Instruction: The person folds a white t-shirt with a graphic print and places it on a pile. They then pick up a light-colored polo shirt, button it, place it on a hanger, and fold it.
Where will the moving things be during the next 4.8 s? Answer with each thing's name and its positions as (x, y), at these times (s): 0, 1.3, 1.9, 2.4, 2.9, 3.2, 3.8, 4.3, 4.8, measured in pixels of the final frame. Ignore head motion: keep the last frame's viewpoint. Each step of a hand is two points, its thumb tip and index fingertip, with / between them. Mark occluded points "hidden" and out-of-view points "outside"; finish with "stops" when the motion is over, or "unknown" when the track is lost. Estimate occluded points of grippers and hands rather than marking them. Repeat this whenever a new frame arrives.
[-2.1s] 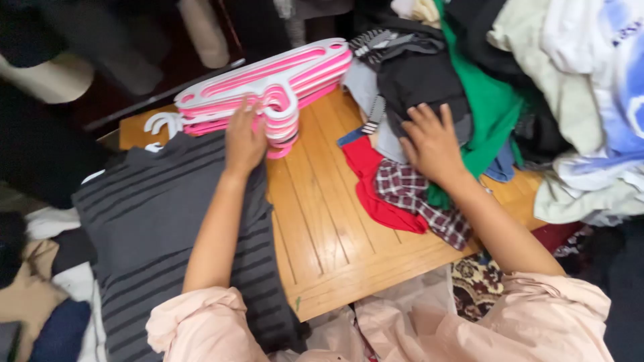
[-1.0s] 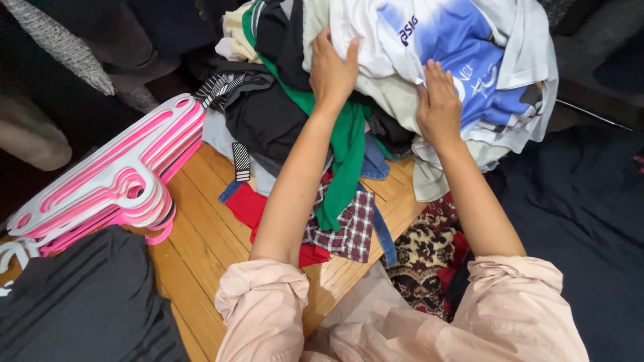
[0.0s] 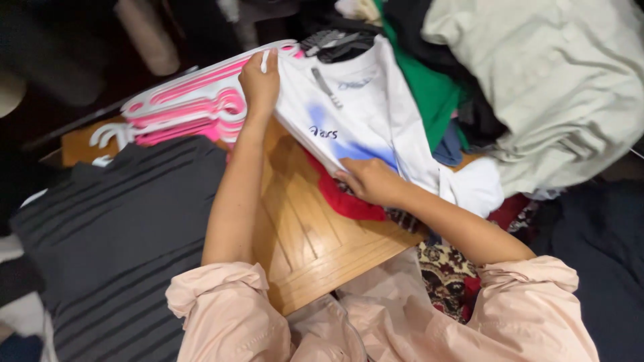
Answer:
white t-shirt with blue graphic print: (367, 136) (251, 237) (251, 224) (254, 215) (270, 200) (281, 194) (250, 190) (256, 201) (261, 207)
left hand: (272, 50)/(272, 64) (158, 168)/(150, 175) (165, 169)/(157, 173) (164, 185)/(159, 187) (150, 164)/(167, 170) (183, 217)/(179, 218) (99, 162)/(94, 178) (138, 192)/(122, 186) (190, 211)/(185, 213)
right hand: (337, 175)/(345, 176) (233, 180)/(229, 168) (285, 151)/(293, 144) (308, 107)/(305, 100) (335, 69)/(331, 68) (353, 59)/(349, 56) (333, 72)/(332, 71) (309, 109)/(301, 80) (299, 179)/(306, 161)

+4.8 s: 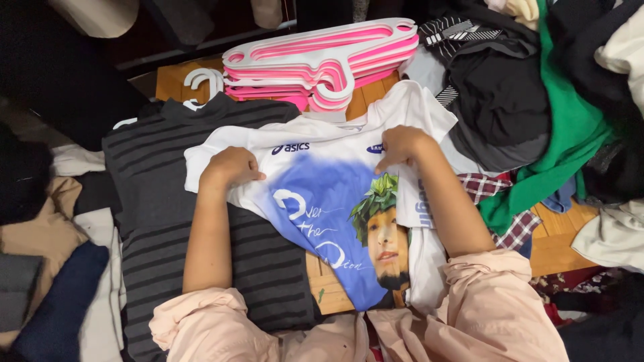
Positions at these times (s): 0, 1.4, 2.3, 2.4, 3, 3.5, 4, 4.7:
white t-shirt with blue graphic print: (337, 196) (333, 183) (333, 180) (333, 181) (339, 162) (339, 148) (330, 142) (328, 137)
left hand: (262, 176)/(257, 176) (245, 143)/(230, 169) (234, 109)/(243, 117) (238, 112)/(248, 122) (235, 109)/(231, 92) (238, 141)/(238, 139) (253, 145)/(246, 135) (222, 101)/(231, 102)
right hand: (378, 174)/(388, 156) (395, 116)/(393, 100) (434, 87)/(435, 85) (415, 125)/(426, 136) (438, 71)/(439, 67) (464, 55)/(468, 56) (414, 113)/(430, 110) (404, 139)/(413, 139)

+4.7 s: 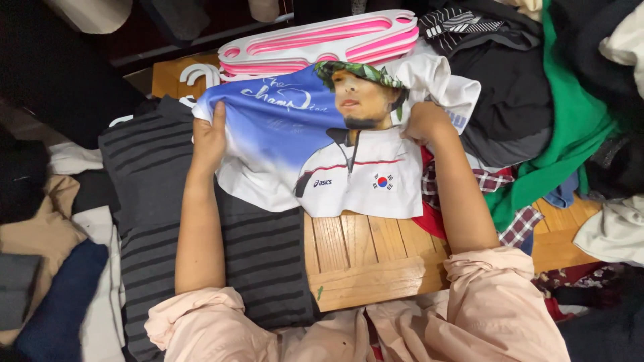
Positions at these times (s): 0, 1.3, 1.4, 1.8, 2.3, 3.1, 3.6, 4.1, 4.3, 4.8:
white t-shirt with blue graphic print: (327, 136) (325, 151) (324, 151) (318, 152) (317, 170) (323, 179) (323, 181) (320, 187) stops
left hand: (218, 101)/(228, 101) (200, 146)/(198, 144) (228, 144)/(209, 122) (243, 145)/(243, 141) (241, 149)/(249, 150) (230, 161)/(226, 149) (278, 138)/(280, 128) (276, 143)/(281, 136) (272, 140)/(281, 134) (272, 133)/(279, 125)
right hand: (404, 136)/(414, 136) (440, 120)/(444, 112) (431, 112)/(435, 100) (382, 137)/(381, 135) (399, 148)/(396, 147) (417, 148)/(414, 139) (374, 129)/(375, 99) (389, 133)/(396, 119) (362, 107)/(362, 93) (348, 92)/(341, 84)

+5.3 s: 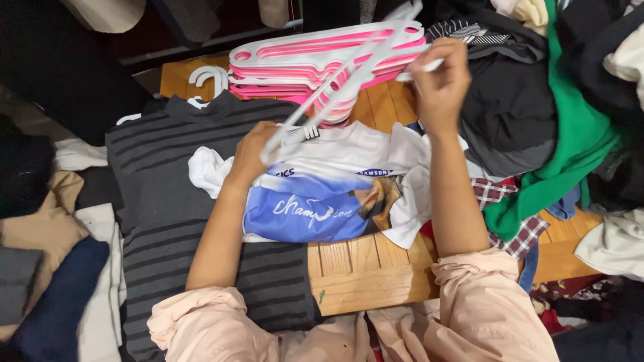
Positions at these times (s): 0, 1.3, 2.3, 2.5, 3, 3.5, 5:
white plastic hanger: (352, 78) (431, 116) (398, 118) (382, 121) (343, 131) (345, 136) (330, 149)
left hand: (282, 148)/(284, 133) (270, 116)/(273, 108) (262, 146)/(263, 144) (265, 143)/(268, 132) (304, 134)/(307, 119) (281, 121)/(286, 118) (303, 135)/(308, 131)
right hand: (414, 62)/(425, 64) (412, 87)/(453, 104) (390, 95)/(414, 98) (376, 99)/(399, 102) (348, 111)/(358, 110) (343, 118)/(355, 121) (327, 143)/(335, 140)

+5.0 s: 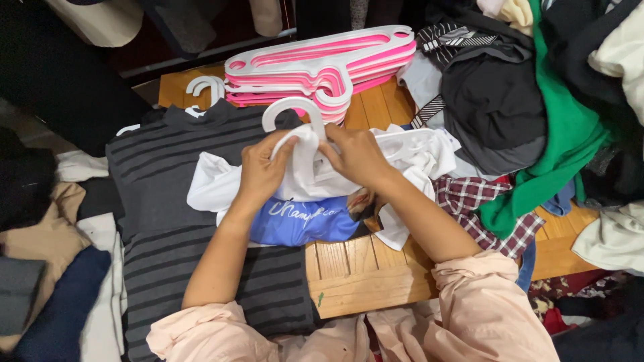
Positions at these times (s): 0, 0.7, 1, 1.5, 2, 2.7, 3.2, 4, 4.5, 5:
white t-shirt with blue graphic print: (317, 196) (314, 192) (313, 187) (311, 182) (314, 183) (318, 178) (316, 173) (316, 167) (313, 170) (315, 157)
white plastic hanger: (322, 151) (293, 114) (282, 114) (280, 122) (298, 131) (287, 127) (325, 115) (308, 96) (312, 100) (348, 62)
left hand: (294, 137)/(299, 134) (282, 132)/(255, 126) (272, 127)/(243, 123) (271, 140)/(244, 129) (290, 145)/(271, 126) (264, 136)/(260, 129) (229, 120)/(230, 114) (214, 129)/(170, 156) (215, 131)/(176, 157) (174, 113)/(165, 111)
right hand: (319, 145)/(326, 142) (313, 153)/(319, 138) (329, 152)/(335, 153) (395, 101)/(397, 89) (366, 125)/(363, 123) (395, 101)/(391, 102) (398, 97)/(396, 100) (422, 95)/(433, 64) (398, 99)/(409, 66) (433, 73)/(438, 64)

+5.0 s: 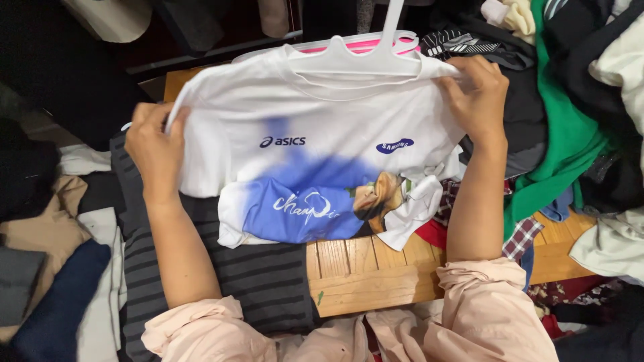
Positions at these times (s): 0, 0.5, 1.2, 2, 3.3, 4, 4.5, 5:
white t-shirt with blue graphic print: (322, 156) (318, 155) (327, 151) (343, 128) (207, 207) (205, 211) (208, 211) (222, 206)
white plastic hanger: (357, 62) (343, 69) (344, 52) (417, 10) (199, 102) (200, 117) (207, 114) (207, 114)
left hand: (185, 108)/(176, 107) (187, 106)/(186, 95) (218, 123)/(217, 107) (215, 182)/(218, 171) (53, 261)/(46, 246) (79, 248)/(85, 246) (103, 254)/(70, 233) (187, 200)/(187, 181)
right hand: (441, 76)/(446, 67) (426, 82)/(446, 77) (464, 74)/(476, 58) (517, 49)/(515, 43) (285, 94)/(285, 92) (268, 129)/(265, 113) (254, 149)/(261, 126) (376, 161)/(372, 153)

